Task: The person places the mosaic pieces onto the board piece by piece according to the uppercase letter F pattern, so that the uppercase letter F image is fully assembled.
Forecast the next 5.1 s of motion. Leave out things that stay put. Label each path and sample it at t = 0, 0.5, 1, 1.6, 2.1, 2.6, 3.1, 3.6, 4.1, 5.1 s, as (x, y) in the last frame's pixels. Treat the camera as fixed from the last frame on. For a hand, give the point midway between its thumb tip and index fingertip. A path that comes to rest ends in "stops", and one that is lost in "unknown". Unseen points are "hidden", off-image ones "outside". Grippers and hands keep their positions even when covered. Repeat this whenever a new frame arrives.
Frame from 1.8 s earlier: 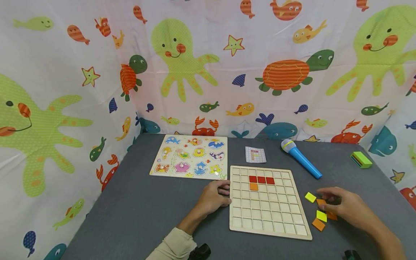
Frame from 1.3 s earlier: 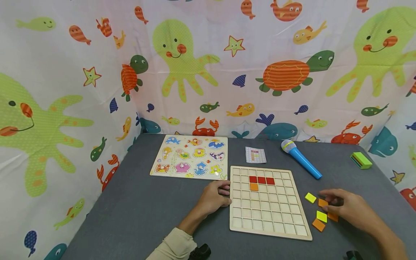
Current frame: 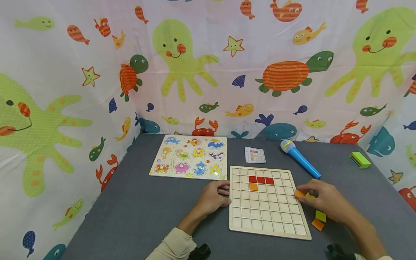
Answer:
orange square tile: (300, 194) (285, 192) (273, 192) (264, 190) (257, 191) (254, 194) stops
right hand: (296, 193) (281, 192) (270, 191) (262, 190) (255, 191) (252, 193) (253, 193) (260, 193) (274, 195) (309, 202)

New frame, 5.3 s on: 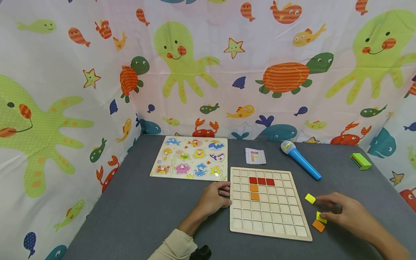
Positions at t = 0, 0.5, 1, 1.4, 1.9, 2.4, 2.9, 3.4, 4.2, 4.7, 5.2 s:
orange square tile: (333, 217) (333, 217) (333, 216) (334, 216) (326, 210) (310, 203) (294, 199) (277, 199) (260, 202) (256, 204) (255, 204)
right hand: (315, 205) (324, 210) (327, 212) (328, 214) (321, 209) (306, 203) (290, 199) (273, 199) (257, 203) (253, 204) (253, 204)

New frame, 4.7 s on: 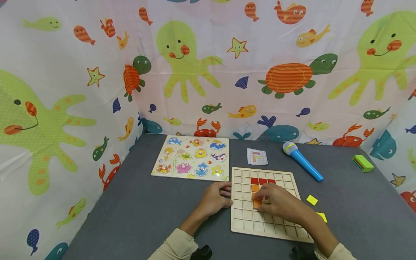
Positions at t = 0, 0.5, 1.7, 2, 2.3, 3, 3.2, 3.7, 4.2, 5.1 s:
orange square tile: (319, 228) (319, 228) (319, 228) (319, 228) (319, 228) (319, 228) (319, 228) (319, 226) (321, 227) (304, 216)
right hand: (254, 204) (254, 205) (283, 205) (294, 207) (303, 209) (314, 215) (315, 217) (314, 220) (316, 224) (300, 214)

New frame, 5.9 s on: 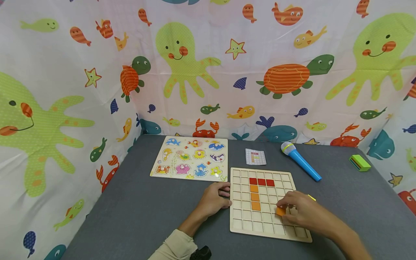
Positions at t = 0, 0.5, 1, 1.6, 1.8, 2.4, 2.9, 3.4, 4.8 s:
orange square tile: (281, 212) (270, 210) (262, 211) (258, 214) stops
right hand: (277, 213) (267, 212) (259, 213) (254, 215) (254, 216) (256, 212) (268, 205) (282, 198) (307, 195)

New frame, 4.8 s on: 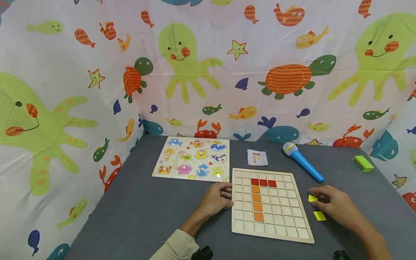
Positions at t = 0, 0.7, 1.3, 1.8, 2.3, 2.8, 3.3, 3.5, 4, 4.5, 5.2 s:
yellow square tile: (313, 199) (313, 198) (304, 196) (293, 196) (284, 197) (274, 197) (268, 198) stops
right hand: (309, 196) (310, 197) (301, 196) (290, 197) (281, 197) (271, 197) (265, 198) (265, 197) (265, 197) (269, 197) (287, 199)

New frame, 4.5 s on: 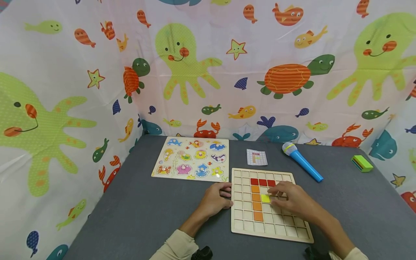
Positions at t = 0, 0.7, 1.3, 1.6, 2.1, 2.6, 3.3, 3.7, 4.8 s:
yellow square tile: (319, 217) (319, 217) (319, 217) (319, 217) (319, 217) (319, 215) (306, 207) (299, 204) (281, 200)
right hand: (269, 196) (286, 198) (301, 203) (307, 206) (314, 210) (315, 212) (304, 206) (296, 204) (279, 200)

